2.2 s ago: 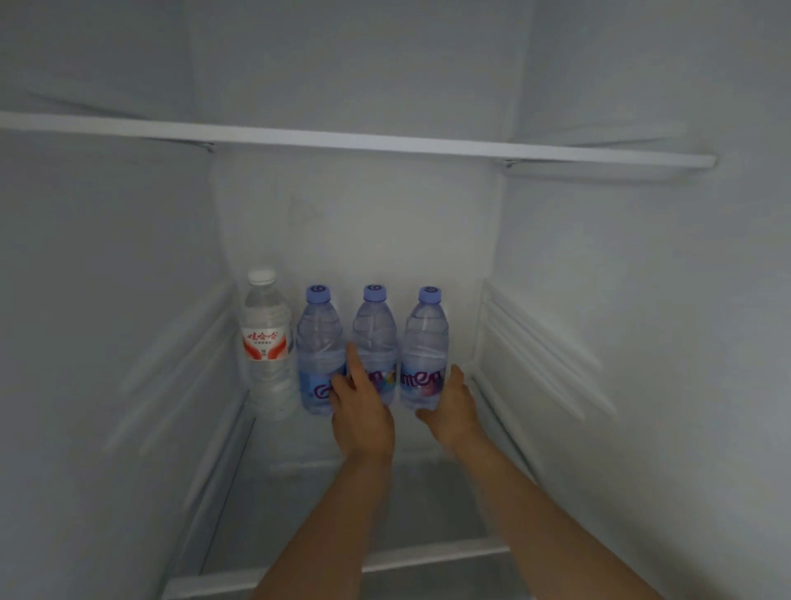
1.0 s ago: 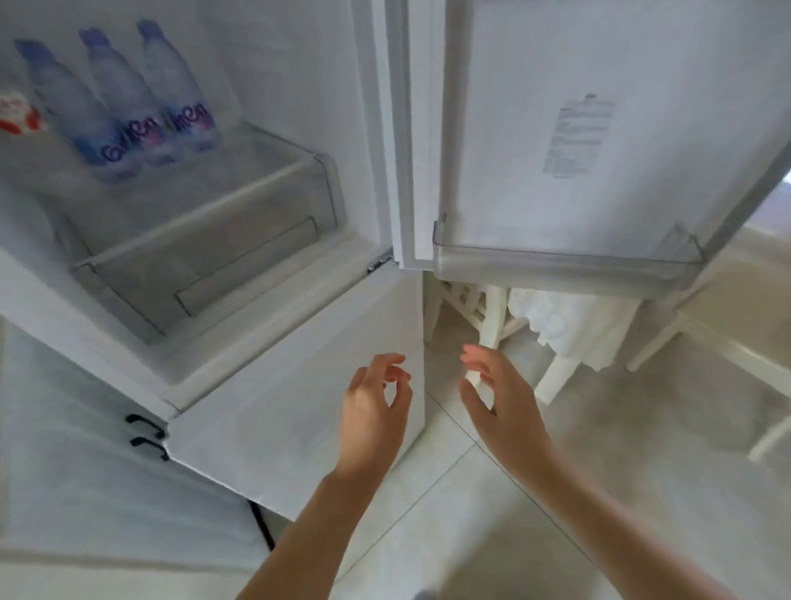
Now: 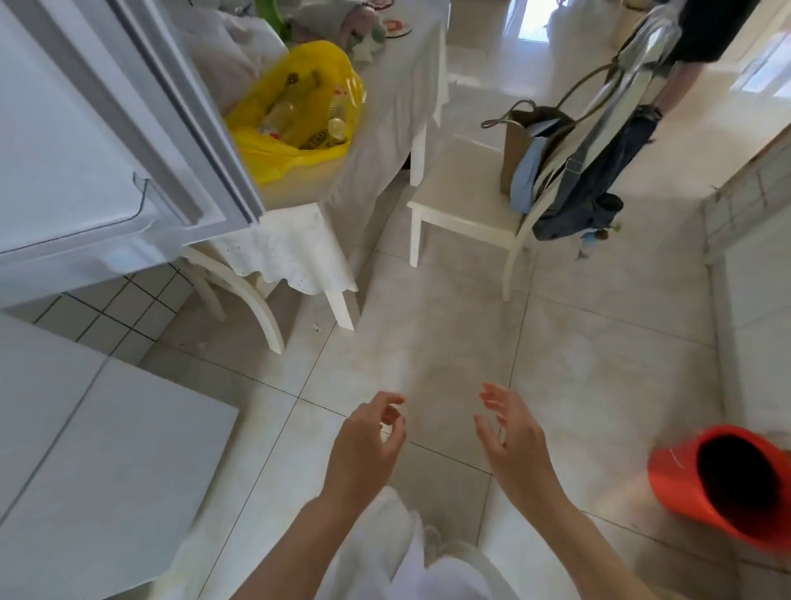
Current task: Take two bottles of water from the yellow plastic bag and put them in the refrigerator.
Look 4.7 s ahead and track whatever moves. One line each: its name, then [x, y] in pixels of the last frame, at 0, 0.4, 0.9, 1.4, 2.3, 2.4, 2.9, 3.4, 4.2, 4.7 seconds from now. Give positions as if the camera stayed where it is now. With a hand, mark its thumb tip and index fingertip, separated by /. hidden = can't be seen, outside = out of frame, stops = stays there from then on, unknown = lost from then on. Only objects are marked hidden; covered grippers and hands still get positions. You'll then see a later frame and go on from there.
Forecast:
clear water bottle with white cap and red label: [279, 119] [279, 119] [279, 119] [279, 119] [272, 123] [272, 126] [271, 138] [280, 121] [275, 60] [276, 78]
clear water bottle with white cap and red label: [337, 118] [337, 118] [337, 118] [337, 118] [337, 118] [340, 116] [344, 120] [330, 100] [309, 56] [318, 59]
left hand: [401, 420]/[408, 404] [395, 291]/[397, 282] [369, 185]/[372, 178] [344, 126]/[343, 121] [276, 137]/[258, 128] [275, 141]/[254, 133] [272, 148]/[254, 146] [287, 131]/[252, 124] [291, 62]/[261, 46] [293, 75]/[263, 67]
right hand: [478, 418]/[480, 389] [476, 288]/[479, 265] [429, 162]/[428, 148] [381, 91]/[375, 83] [329, 97]/[315, 91] [336, 97]/[319, 92] [349, 95]/[333, 94] [335, 80]/[310, 76] [319, 53]/[290, 37] [316, 64]/[298, 40]

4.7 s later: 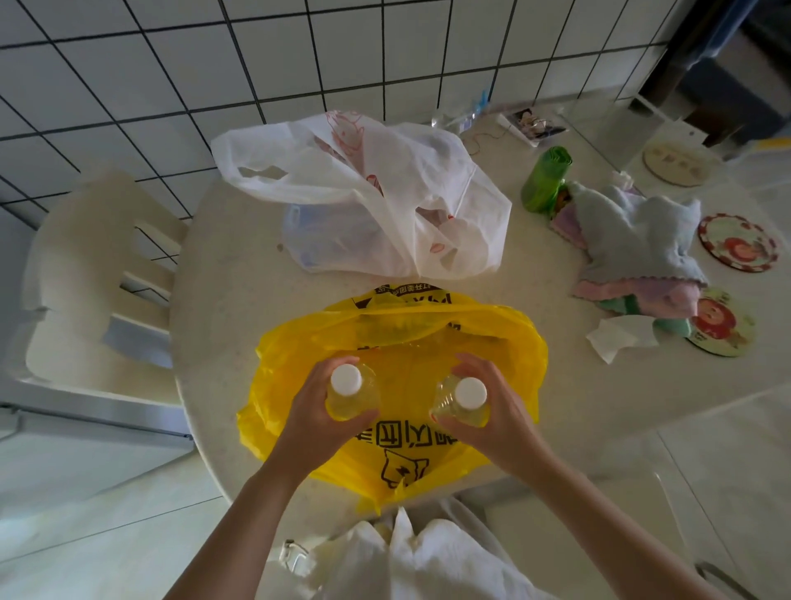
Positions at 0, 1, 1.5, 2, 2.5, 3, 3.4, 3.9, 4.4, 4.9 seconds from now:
clear water bottle with white cap and red label: [352, 396] [353, 391] [331, 514] outside outside hidden hidden hidden outside hidden
clear water bottle with white cap and red label: [460, 400] [441, 413] [449, 539] outside outside hidden hidden outside outside hidden
left hand: [380, 410]/[358, 359] [374, 414]/[338, 371] [366, 530]/[315, 484] outside outside unknown
right hand: [433, 424]/[455, 357] [415, 430]/[459, 374] [419, 568]/[452, 482] outside outside outside outside outside outside outside

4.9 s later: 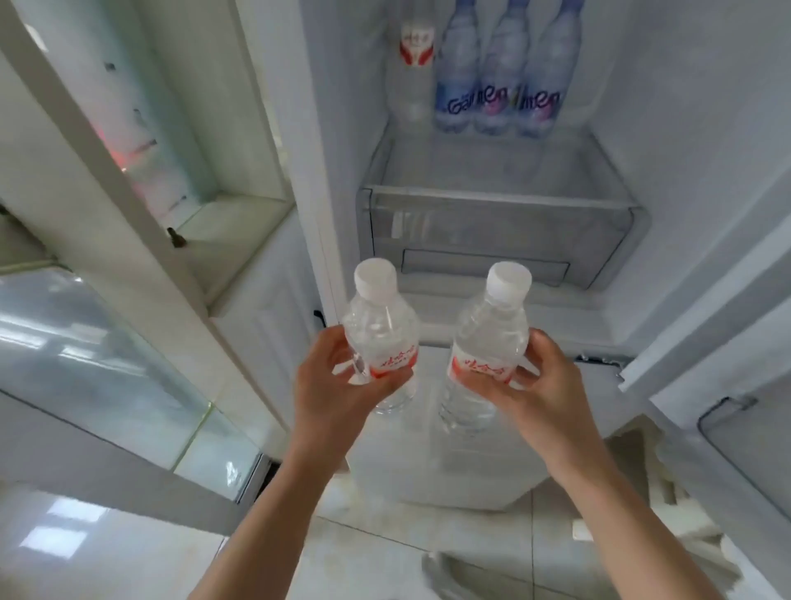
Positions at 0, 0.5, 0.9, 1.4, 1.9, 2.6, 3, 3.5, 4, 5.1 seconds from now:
clear water bottle with white cap and red label: [383, 340] [443, 98] [449, 73] [441, 81] [442, 86] [417, 68] [413, 69] [416, 54] [416, 54] hidden
clear water bottle with white cap and red label: [486, 350] [540, 92] [522, 64] [510, 77] [506, 88] [462, 61] [460, 63] [460, 56] [460, 56] hidden
left hand: [412, 376]/[371, 333] [460, 150]/[437, 98] [462, 102]/[448, 64] [451, 103]/[437, 73] [463, 160]/[417, 105] [435, 135]/[407, 95] [431, 133]/[407, 97] [414, 158]/[404, 121] [469, 270]/[479, 252] outside
right hand: [459, 377]/[490, 326] [507, 125]/[540, 95] [494, 82]/[522, 56] [489, 93]/[528, 61] [467, 158]/[505, 117] [436, 127]/[468, 94] [436, 127]/[468, 95] [461, 142]/[476, 122] [514, 284]/[535, 260] unknown

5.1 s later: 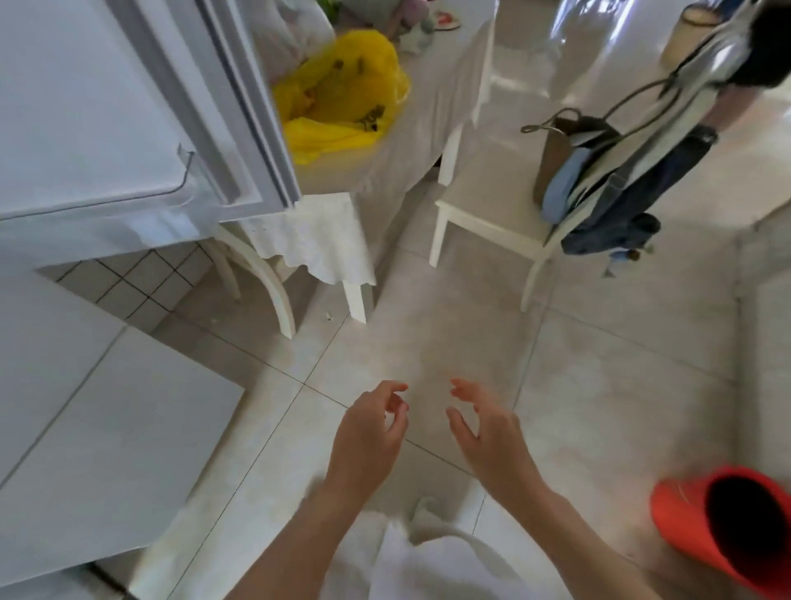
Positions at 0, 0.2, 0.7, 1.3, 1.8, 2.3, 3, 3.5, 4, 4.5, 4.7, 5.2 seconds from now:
clear water bottle with white cap and red label: hidden hidden [312, 102] [312, 102] [312, 102] [312, 102] [312, 102] [312, 114] [313, 97] [309, 108] [311, 103] [313, 60]
left hand: [403, 405]/[409, 386] [449, 378]/[457, 362] [436, 238]/[440, 228] [404, 131]/[405, 126] [375, 88]/[371, 84] [324, 77]/[307, 73] [307, 73]/[291, 82] [282, 86]/[269, 91] [316, 87]/[302, 80] [299, 106]/[280, 96] [304, 103]/[283, 94] [312, 55]/[286, 48]
right hand: [446, 412]/[447, 382] [506, 390]/[507, 367] [518, 243]/[519, 229] [455, 126]/[452, 120] [417, 66]/[410, 63] [361, 35]/[355, 34] [350, 66]/[332, 51] [354, 69]/[332, 51] [355, 69]/[334, 57] [341, 64]/[318, 53] [348, 63]/[327, 57] [359, 58]/[340, 48]

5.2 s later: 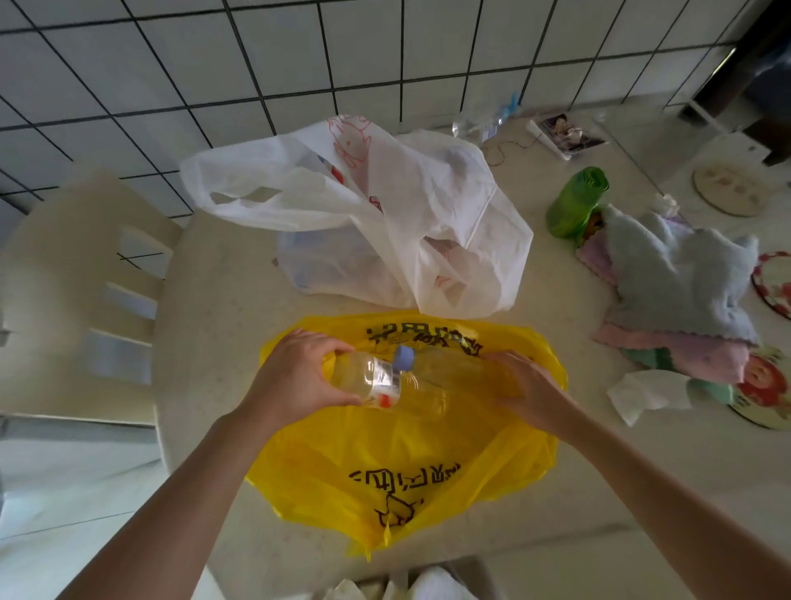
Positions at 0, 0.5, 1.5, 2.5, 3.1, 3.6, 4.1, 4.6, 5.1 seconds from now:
clear water bottle with white cap and red label: [381, 384] [376, 380] [404, 406] [390, 398] [330, 493] outside outside outside hidden
water bottle with wide blue cap and white label: [460, 374] [433, 380] [458, 389] [457, 403] [434, 520] outside outside outside outside
left hand: [361, 403]/[352, 345] [371, 392]/[359, 338] [391, 370]/[385, 353] [415, 430]/[390, 374] [366, 530]/[327, 457] outside outside unknown
right hand: [488, 401]/[481, 353] [453, 421]/[450, 373] [447, 429]/[455, 370] [432, 432]/[453, 385] [393, 555]/[436, 482] outside outside outside unknown

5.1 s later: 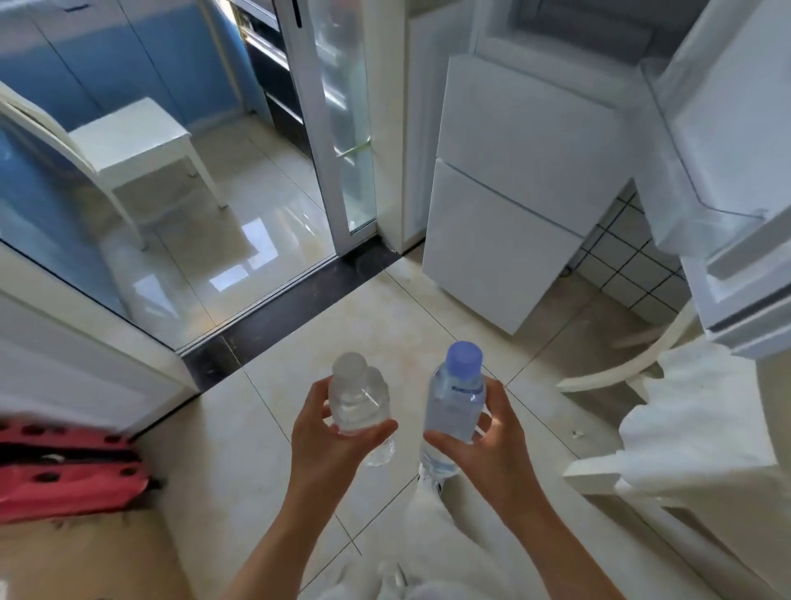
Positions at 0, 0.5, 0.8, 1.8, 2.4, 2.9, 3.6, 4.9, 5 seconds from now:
clear water bottle with white cap and red label: [361, 408] [393, 215] [424, 143] outside outside outside outside outside outside
water bottle with wide blue cap and white label: [454, 409] [461, 209] [483, 143] outside outside outside outside outside outside
left hand: [396, 430]/[355, 383] [422, 225]/[388, 196] [448, 156]/[422, 131] outside outside outside outside outside outside
right hand: [423, 438]/[458, 379] [439, 229]/[464, 195] [461, 158]/[487, 134] outside outside outside outside outside outside

